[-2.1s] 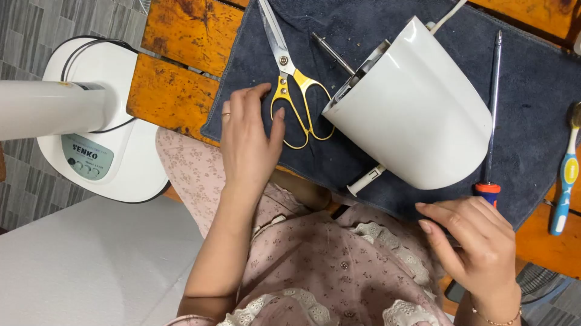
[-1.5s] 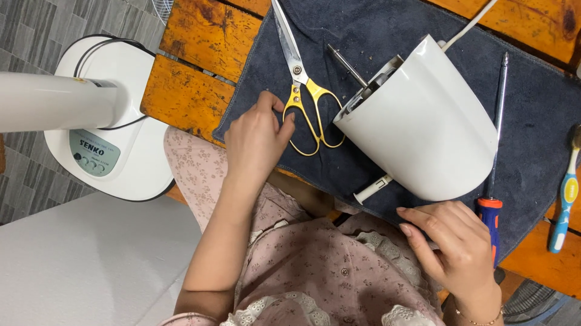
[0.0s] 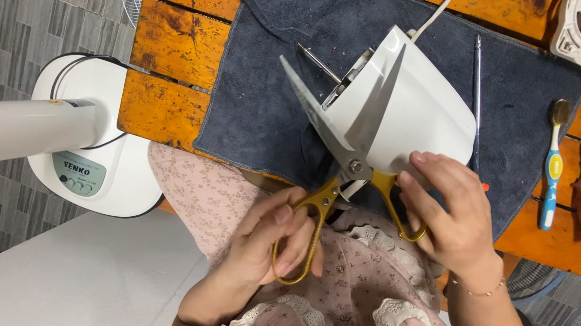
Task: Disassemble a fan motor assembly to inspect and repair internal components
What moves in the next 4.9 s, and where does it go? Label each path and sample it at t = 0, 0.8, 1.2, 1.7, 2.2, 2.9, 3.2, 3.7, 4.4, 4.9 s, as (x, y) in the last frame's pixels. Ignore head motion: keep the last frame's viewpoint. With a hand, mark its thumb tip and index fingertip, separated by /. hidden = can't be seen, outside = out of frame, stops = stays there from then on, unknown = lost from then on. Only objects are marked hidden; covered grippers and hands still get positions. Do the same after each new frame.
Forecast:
gold-handled scissors: (356, 168) (559, 300) (464, 240) (430, 218) (424, 222) (405, 229) (402, 225) (412, 216) (428, 210) (434, 212)
white plastic motor housing: (407, 107) (407, 107) (407, 107) (402, 109) (401, 111) (397, 113) (398, 117) stops
white oscillation knob: (352, 189) (352, 189) (363, 175) (360, 175) stops
left hand: (289, 215)/(301, 219) (436, 323)/(439, 311) (356, 184)/(351, 161) (359, 183)/(364, 170) (356, 184)/(365, 159) (353, 183)/(364, 158) (353, 184)/(364, 159) (351, 185)/(361, 163) stops
right hand: (399, 203)/(401, 180) outside/(548, 287) (436, 243)/(444, 244) (425, 234)/(426, 223) (420, 238)/(420, 226) (416, 249)/(414, 220) (419, 243)/(413, 219) (417, 231)/(421, 226) (431, 231)/(463, 244) (427, 230)/(449, 241)

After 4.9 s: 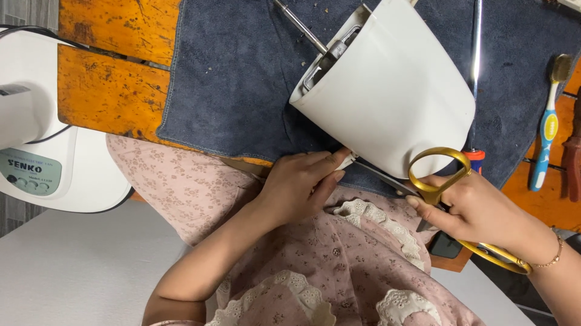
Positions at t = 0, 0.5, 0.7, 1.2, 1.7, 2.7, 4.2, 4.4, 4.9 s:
gold-handled scissors: (425, 193) (425, 193) (425, 193) (423, 193) (423, 192) (420, 191) (404, 197) (391, 204) (389, 202)
right hand: (417, 210)/(438, 219) (416, 207)/(443, 217) (416, 207)/(441, 217) (415, 207)/(426, 207) (414, 207)/(431, 211) (410, 206)/(428, 214) (399, 213)/(397, 199) (407, 221)/(403, 208) (404, 220)/(402, 206)

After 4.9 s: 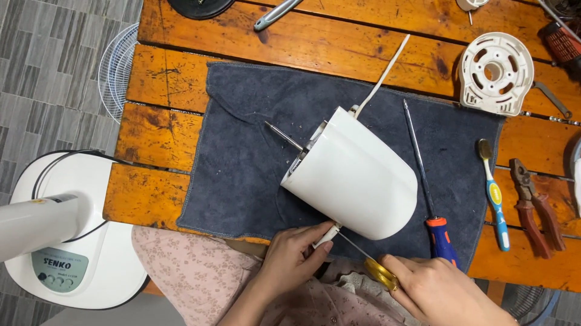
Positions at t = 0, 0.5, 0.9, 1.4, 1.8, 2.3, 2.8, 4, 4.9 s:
gold-handled scissors: (378, 269) (381, 272) (460, 287) (520, 190) (515, 173) (507, 176) (510, 190) (494, 244) (485, 244)
right hand: (394, 285)/(390, 272) (402, 291)/(397, 278) (444, 299)/(432, 290) (518, 171)/(527, 164) (507, 156)/(509, 156) (491, 162)/(496, 157) (494, 179)/(502, 177) (466, 236)/(486, 235) (472, 250)/(482, 239)

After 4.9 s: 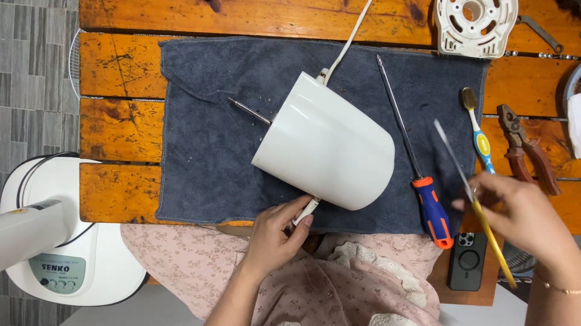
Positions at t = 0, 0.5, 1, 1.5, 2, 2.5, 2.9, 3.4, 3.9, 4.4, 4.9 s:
gold-handled scissors: (476, 204) (455, 132) (452, 128) (451, 128) (448, 135) stops
white plastic motor housing: (324, 143) (325, 143) (326, 144) (326, 144) (326, 146) (329, 141) (332, 134) (318, 148) (324, 100) (330, 101) (339, 95)
white oscillation knob: (306, 211) (307, 211) (308, 211) (308, 211) (308, 213) (319, 216) (328, 218) (325, 222) (253, 197) (257, 168) (173, 22)
metal fan motor with shaft: (271, 123) (271, 122) (271, 124) (272, 124) (273, 126) (277, 128) (281, 128) (267, 142) (267, 51) (277, 52) (277, 52)
left hand: (307, 219)/(310, 197) (308, 219)/(311, 196) (308, 219)/(312, 196) (308, 219)/(312, 196) (308, 222)/(314, 200) (316, 217)/(324, 236) (328, 209)/(332, 232) (323, 239)/(330, 250) (252, 213)/(270, 226) (262, 171)/(271, 162) (185, 41)/(181, 39)
right hand: (463, 211)/(472, 199) (464, 142)/(469, 130) (463, 139)/(470, 125) (461, 140)/(468, 123) (406, 186)/(393, 173) (306, 200)/(276, 182) (307, 168)/(293, 153) (304, 176)/(283, 161) (320, 147)/(298, 120) (323, 153)/(306, 128) (324, 146)/(310, 124)

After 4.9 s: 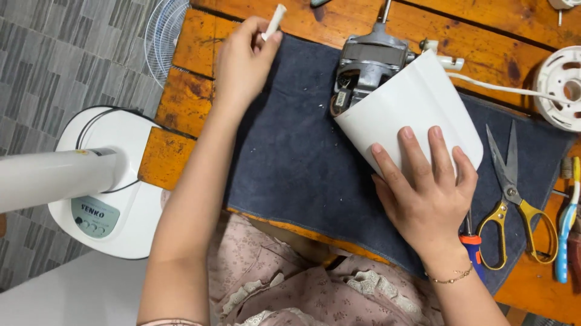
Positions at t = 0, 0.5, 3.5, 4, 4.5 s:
white plastic motor housing: (413, 120) (432, 118) (386, 112) (406, 113) (417, 114)
white oscillation knob: (273, 22) (461, 192) hidden hidden hidden
metal fan motor with shaft: (369, 65) (369, 65) (333, 44) (348, 40) (363, 42)
left hand: (278, 40)/(275, 38) (434, 189)/(450, 170) (346, 93)/(338, 43) (342, 81)/(328, 36) (342, 56)/(332, 21)
right hand: (379, 166)/(375, 141) (430, 224)/(454, 179) unknown

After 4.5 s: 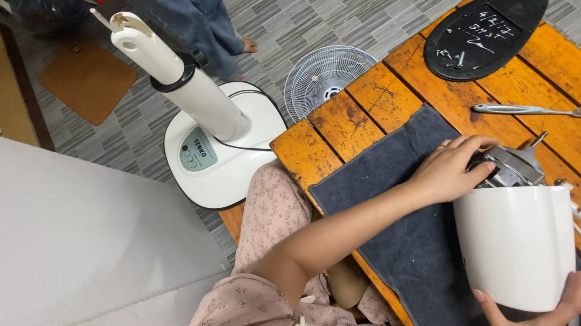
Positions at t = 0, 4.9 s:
white plastic motor housing: (514, 246) (416, 294)
metal fan motor with shaft: (508, 170) (498, 204)
left hand: (489, 167)/(495, 143) (363, 218)/(407, 200)
right hand: (499, 286)/outside outside

